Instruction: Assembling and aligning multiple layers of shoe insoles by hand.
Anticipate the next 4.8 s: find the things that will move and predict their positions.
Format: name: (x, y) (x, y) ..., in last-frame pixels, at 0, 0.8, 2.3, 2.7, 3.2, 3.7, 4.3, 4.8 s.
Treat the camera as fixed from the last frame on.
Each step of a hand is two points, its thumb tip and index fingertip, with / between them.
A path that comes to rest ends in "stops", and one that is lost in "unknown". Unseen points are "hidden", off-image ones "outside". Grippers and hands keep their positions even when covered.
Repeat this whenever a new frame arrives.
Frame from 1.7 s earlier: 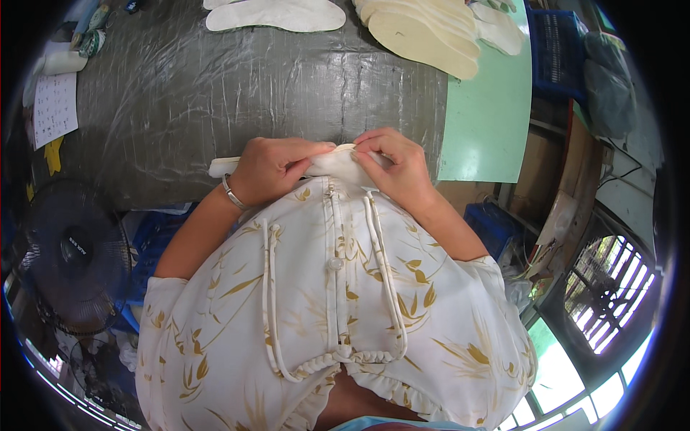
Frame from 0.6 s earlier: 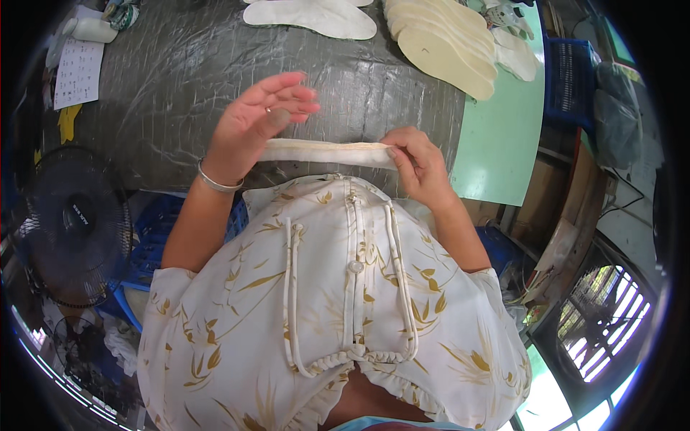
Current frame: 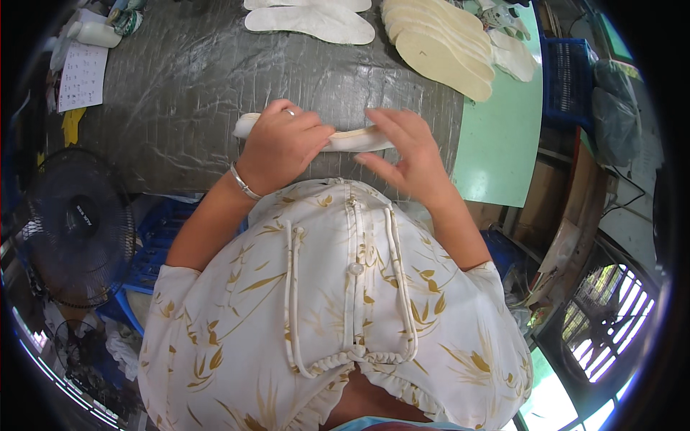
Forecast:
beige insole with white fleece layer: (336, 140) (323, 112) (317, 96) (334, 98) (359, 123) (337, 144) (343, 147) (344, 144)
left hand: (325, 144)/(330, 133) (290, 110)/(289, 91) (298, 105)/(314, 90) (302, 109)/(316, 93) (332, 136)/(339, 118) (339, 110)/(345, 116) (346, 112)/(343, 127) (345, 116)/(345, 124)
right hand: (368, 148)/(372, 115) (368, 124)/(368, 114) (386, 126)/(385, 94) (395, 120)/(398, 89) (390, 122)/(392, 109) (367, 137)/(359, 117) (367, 141)/(353, 126) (368, 141)/(356, 125)

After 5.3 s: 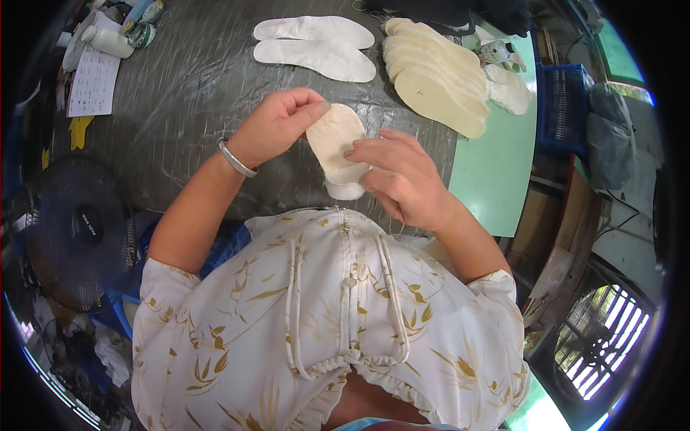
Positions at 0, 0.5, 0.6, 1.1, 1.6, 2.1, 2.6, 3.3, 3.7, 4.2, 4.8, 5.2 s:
beige insole with white fleece layer: (339, 153) (351, 147) (354, 146) (362, 154) (362, 157) (352, 156) (351, 157) (366, 161) (357, 177) (351, 192) stops
left hand: (322, 108)/(329, 118) (333, 134)/(347, 133) (335, 138)/(348, 133) (343, 160)/(358, 142) (339, 164)/(356, 143) (324, 158)/(338, 135) (318, 158)/(335, 137) (344, 158)/(360, 144) (341, 170)/(359, 159) (345, 183)/(363, 168) (349, 187)/(357, 180) (349, 185)/(358, 178)
right hand: (368, 187)/(365, 179) (364, 188)/(375, 129) (371, 174)/(376, 139) (387, 159)/(386, 146) (382, 159)/(388, 145) (385, 157)/(389, 144) (380, 154)/(391, 137) (415, 149)/(408, 125) (379, 171)/(373, 153) (380, 179)/(379, 170) (379, 186)/(375, 178) (376, 184)/(379, 179)

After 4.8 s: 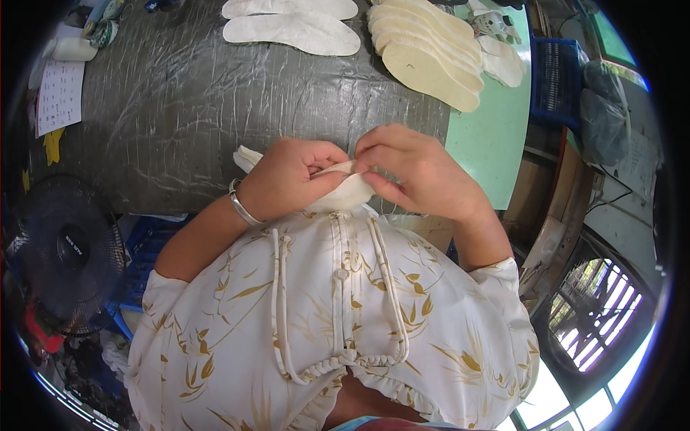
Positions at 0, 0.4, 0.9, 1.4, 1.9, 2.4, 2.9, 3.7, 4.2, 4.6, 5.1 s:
beige insole with white fleece layer: (340, 189) (340, 190) (334, 189) (340, 184) (330, 170) (259, 143) (289, 144) (332, 155) (341, 159) (362, 156) (355, 156)
left hand: (337, 178)/(345, 168) (337, 175)/(346, 166) (325, 176)/(351, 161) (324, 182)/(350, 156) (322, 170)/(341, 143) (318, 164)/(332, 139) (338, 169)/(349, 137) (317, 157)/(324, 135) (313, 161)/(324, 118) (301, 144)/(309, 118) (293, 145)/(296, 121)
right hand: (372, 177)/(367, 169) (368, 175)/(371, 170) (374, 170)/(377, 168) (381, 164)/(386, 163) (357, 173)/(361, 146) (359, 157)/(355, 143) (361, 161)/(358, 147) (382, 154)/(375, 119) (362, 159)/(361, 150) (392, 155)/(395, 119) (373, 153)/(371, 145)

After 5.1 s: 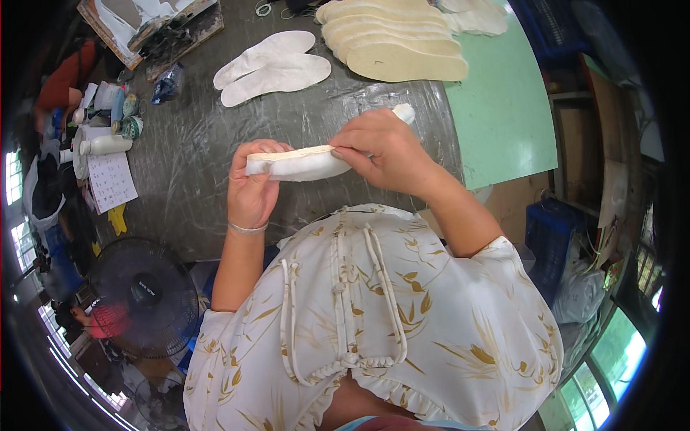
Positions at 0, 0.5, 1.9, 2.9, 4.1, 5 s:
beige insole with white fleece layer: (323, 162) (321, 161) (305, 148) (332, 136) (352, 142) (404, 96)
left hand: (266, 171)/(264, 152) (230, 176)/(228, 159) (243, 152)/(247, 131) (262, 136)/(249, 101) (335, 158)/(337, 141) (383, 147)/(374, 117)
right hand: (341, 153)/(336, 148) (387, 133)/(378, 135) (355, 143)/(339, 114) (367, 149)/(364, 139) (371, 151)/(368, 144) (412, 113)/(409, 96)

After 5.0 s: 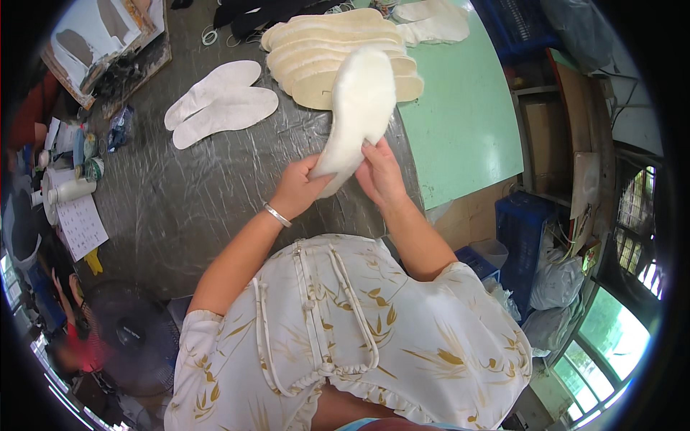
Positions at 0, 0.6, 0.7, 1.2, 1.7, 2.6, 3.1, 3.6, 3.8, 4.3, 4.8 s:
beige insole with white fleece layer: (356, 121) (353, 122) (356, 104) stops
white fleece insole: (224, 113) (224, 113) (224, 113) (224, 113) (219, 111) (266, 201) (273, 214) (271, 214) (272, 203) (284, 200) (284, 200)
left hand: (335, 179)/(326, 147) (324, 194)/(323, 175) (306, 188)/(307, 173) (255, 207)/(254, 202) (270, 298)/(270, 296) (259, 299)/(249, 292) (279, 245)/(273, 239) (265, 239)/(263, 235) (269, 236)/(265, 227) (255, 342)/(246, 345) (252, 376)/(246, 378)
right hand: (364, 141)/(360, 122) (373, 127)/(367, 117) (377, 109)/(376, 97) (281, 152)/(289, 149) (235, 125)/(228, 116) (288, 208)/(269, 199) (306, 175)/(303, 164) (312, 119)/(315, 116) (310, 130)/(313, 126) (245, 293)/(234, 290) (239, 358)/(238, 358)

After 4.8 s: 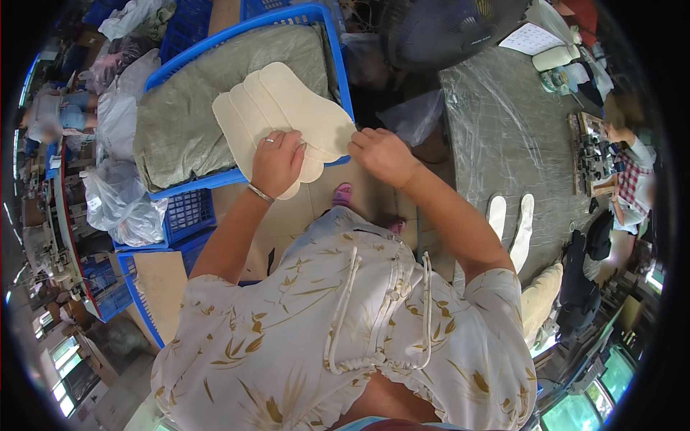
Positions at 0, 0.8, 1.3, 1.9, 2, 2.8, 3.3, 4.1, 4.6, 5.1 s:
beige flat insole: (309, 110) (265, 10) (449, 12) (553, 303) (548, 307) (490, 252) (486, 248) (485, 249) (474, 247) (462, 242)
left hand: (300, 148)/(299, 136) (305, 144)/(301, 120) (296, 144)/(290, 120) (498, 241)/(502, 237) (501, 243)/(504, 243) (484, 200)/(483, 198) (479, 199)/(473, 198) (476, 198)/(470, 198) (476, 192)/(470, 192) (474, 186)/(468, 185)
right hand: (361, 154)/(361, 151) outside unknown

